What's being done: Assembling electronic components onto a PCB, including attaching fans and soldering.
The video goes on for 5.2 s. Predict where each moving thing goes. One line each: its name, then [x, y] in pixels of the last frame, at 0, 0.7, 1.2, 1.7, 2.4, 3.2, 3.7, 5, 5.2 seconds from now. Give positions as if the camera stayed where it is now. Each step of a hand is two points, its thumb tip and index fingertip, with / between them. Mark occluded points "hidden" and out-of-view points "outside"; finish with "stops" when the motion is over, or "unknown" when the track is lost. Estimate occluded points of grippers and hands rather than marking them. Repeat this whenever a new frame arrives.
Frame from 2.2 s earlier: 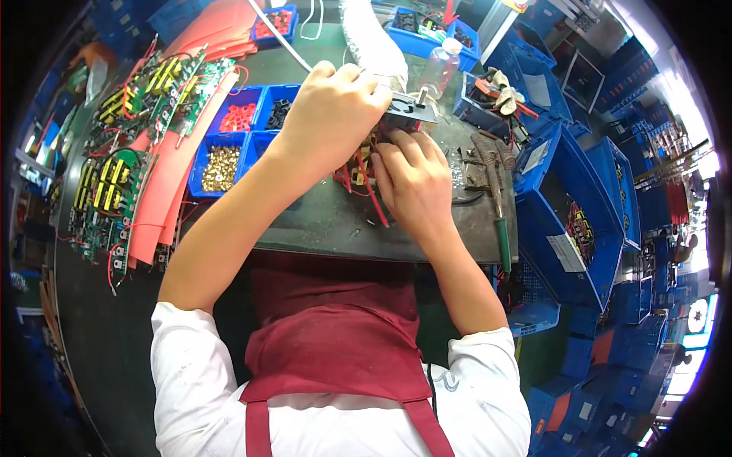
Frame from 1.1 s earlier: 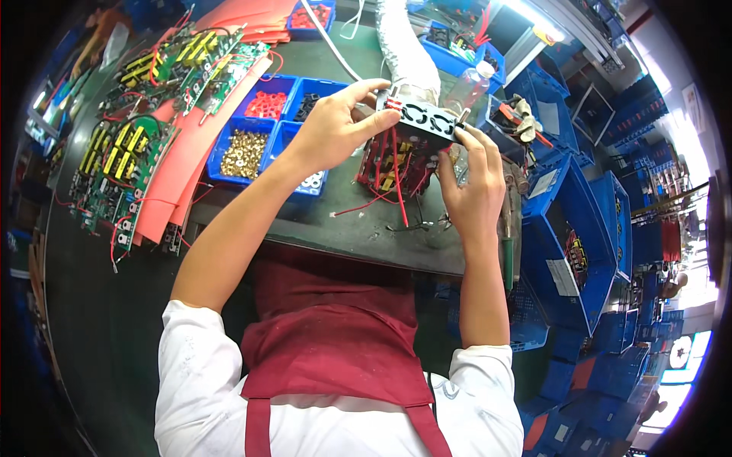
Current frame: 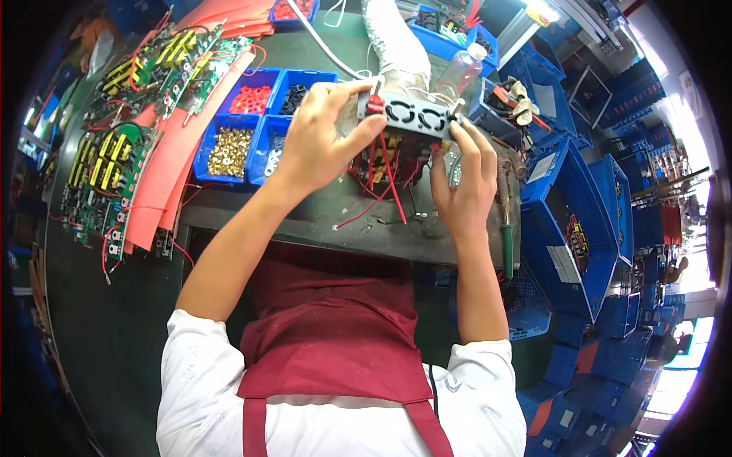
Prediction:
red circuit board with black fan panel: [400, 146] [390, 142] [390, 142] [390, 142] [390, 142] [390, 142] [415, 144] [400, 130] [400, 129]
left hand: [382, 125]/[367, 86] [225, 155]/[227, 149] [226, 172]/[225, 165] [227, 158]/[228, 153] [319, 82]/[319, 80] [365, 63]/[363, 64] [408, 146]/[405, 129] [418, 164]/[415, 153] [416, 160]/[413, 148]
right hand: [446, 154]/[458, 129] [287, 174]/[289, 175] [293, 165]/[292, 165] [317, 91]/[312, 79] [405, 63]/[407, 61] [380, 71]/[380, 60] [373, 73]/[378, 68] [381, 77]/[385, 67] [385, 77]/[386, 65]

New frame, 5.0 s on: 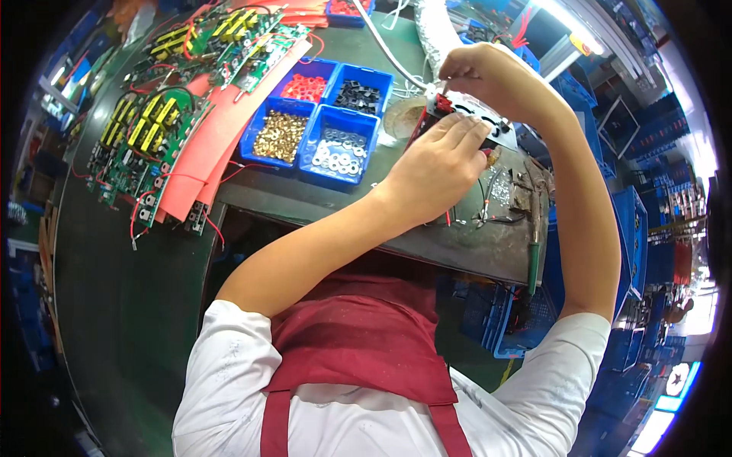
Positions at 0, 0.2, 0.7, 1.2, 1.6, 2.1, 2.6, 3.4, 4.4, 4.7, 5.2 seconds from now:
red circuit board with black fan panel: [455, 135] [456, 134] [453, 134] [454, 131] [454, 134] [454, 136] [468, 151] [454, 144] [456, 141] [468, 145] [476, 152]
left hand: [473, 168]/[472, 157] [471, 164]/[469, 153] [467, 157]/[467, 148] [468, 156]/[466, 151] [470, 159]/[467, 150] [469, 158]/[468, 147] [482, 116]/[472, 114] [444, 79]/[439, 63] [461, 84]/[460, 68] [467, 85]/[481, 73] [464, 132]/[480, 108]
right hand: [448, 83]/[450, 74] [450, 83]/[451, 73] [440, 56]/[459, 74] [454, 55]/[456, 66] [459, 60]/[457, 60] [464, 61]/[463, 60] [505, 95]/[499, 79] [516, 111]/[510, 104] [512, 104]/[511, 104] [516, 116]/[527, 105] [508, 123]/[505, 113]

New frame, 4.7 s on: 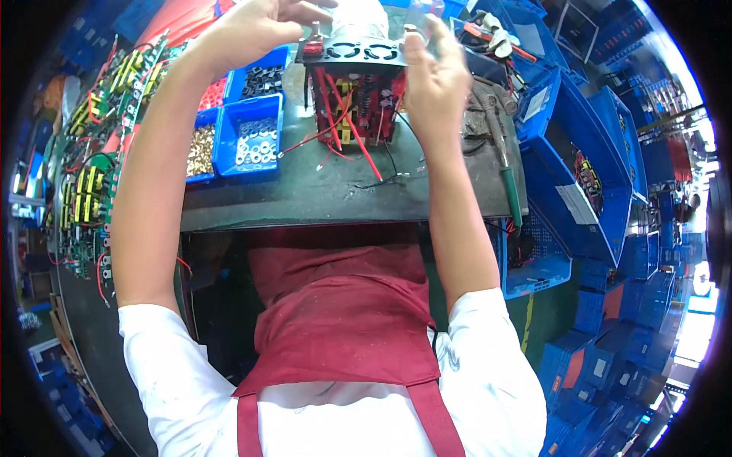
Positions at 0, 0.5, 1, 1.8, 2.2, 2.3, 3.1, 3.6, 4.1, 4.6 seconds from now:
red circuit board with black fan panel: [357, 94] [379, 96] [376, 103] [355, 102] [360, 102] [358, 99] [304, 137] [328, 213] [341, 224] [340, 225]
left hand: [321, 27]/[341, 5] [345, 81]/[363, 44] [342, 94]/[351, 66] [347, 97]/[359, 63] [354, 93]/[331, 69] [354, 92]/[336, 70] [277, 200]/[274, 145] [299, 262]/[307, 226] [315, 268]/[329, 241] [322, 282]/[336, 243]
right hand: [409, 36]/[427, 18] [403, 48]/[400, 38] [396, 47]/[399, 30] [408, 71]/[411, 56] [402, 83]/[418, 69] [403, 76]/[414, 72] [429, 207]/[436, 192] [400, 226]/[407, 217] [381, 231]/[377, 222] [371, 225]/[361, 217]

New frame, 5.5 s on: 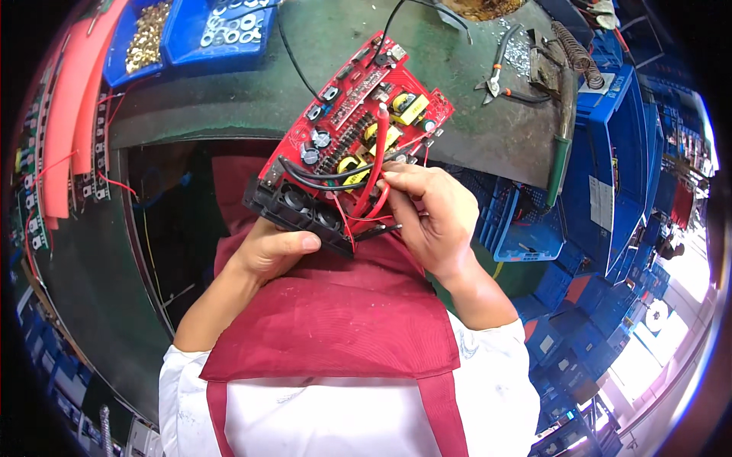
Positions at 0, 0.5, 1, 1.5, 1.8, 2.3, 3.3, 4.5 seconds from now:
red circuit board with black fan panel: [352, 143] [351, 138] [355, 133] [363, 127] [362, 126] [355, 133] [353, 120] [359, 120]
left hand: [316, 242]/[331, 177] [318, 246]/[326, 180] [315, 239]/[319, 175] [323, 248]/[326, 177] [322, 248]/[326, 176] [314, 236]/[323, 171] [335, 208]/[341, 166] [333, 208]/[336, 170]
right hand: [389, 188]/[392, 176] [425, 182]/[416, 171] [432, 125]/[433, 113] [418, 154]/[436, 154] [419, 149]/[433, 148] [433, 156]/[443, 144] [406, 188]/[398, 177] [396, 202]/[397, 188]

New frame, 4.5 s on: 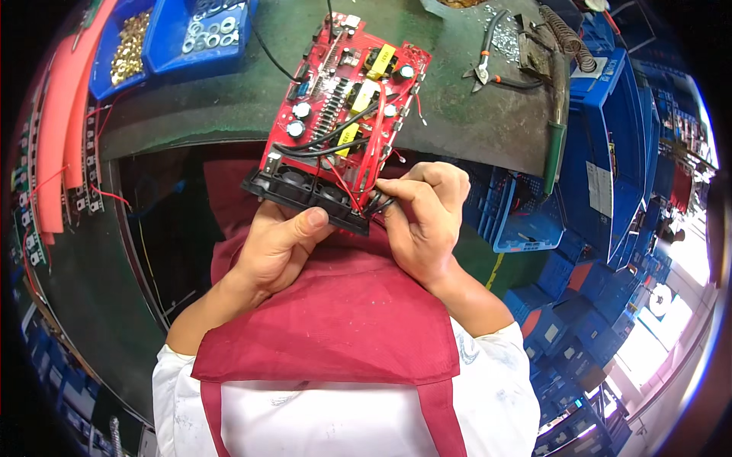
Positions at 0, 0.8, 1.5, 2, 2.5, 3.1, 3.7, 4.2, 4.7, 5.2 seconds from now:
red circuit board with black fan panel: [343, 118] [343, 116] [340, 114] [342, 107] [363, 97] [361, 93] [361, 92] [357, 107] stops
green-handled soldering iron: [559, 112] [559, 112] [559, 112] [559, 112] [559, 112] [559, 112] [590, 145] [593, 171] [594, 185] [508, 105]
silver solder wire: hidden hidden hidden hidden hidden hidden hidden outside outside [187, 86]
left hand: [321, 209]/[324, 170] [319, 203]/[323, 167] [314, 199]/[320, 165] [311, 191]/[325, 150] [289, 173]/[297, 99] [272, 136]/[304, 99] [277, 161]/[311, 116] outside unknown
right hand: [387, 199]/[387, 185] [394, 193]/[388, 180] [387, 192]/[388, 184] [387, 189]/[391, 176] [561, 181]/[537, 176] [569, 198]/[557, 175] [591, 217]/[583, 195] [595, 233]/[591, 195] [623, 239]/[609, 214] [635, 157]/[582, 123]

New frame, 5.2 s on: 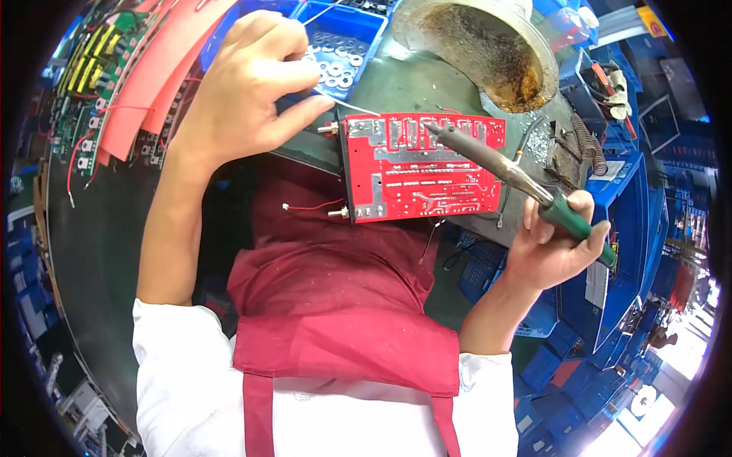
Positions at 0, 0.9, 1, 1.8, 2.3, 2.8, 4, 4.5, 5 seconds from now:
green-handled soldering iron: [526, 186] [491, 151] [494, 147] [498, 135] [499, 132] [499, 130] [495, 120] [496, 119] [509, 142]
silver solder wire: [332, 99] [331, 111] [329, 112] [334, 115] [338, 116] [338, 116] [344, 116] [340, 109] [343, 122]
left hand: [323, 103]/[304, 83] [324, 105]/[301, 101] [324, 108]/[298, 105] [326, 110]/[301, 107] [329, 113]/[305, 110] [329, 115]/[307, 109] [336, 115]/[314, 110] [331, 109]/[320, 96] [340, 122]/[328, 114]
right hand: [611, 227]/[573, 202] [575, 161]/[531, 150] [576, 155]/[530, 143] [579, 132]/[529, 121] [580, 128]/[528, 118] [579, 125]/[526, 116] [567, 109]/[527, 108] [565, 109]/[526, 105] [580, 140]/[542, 130]

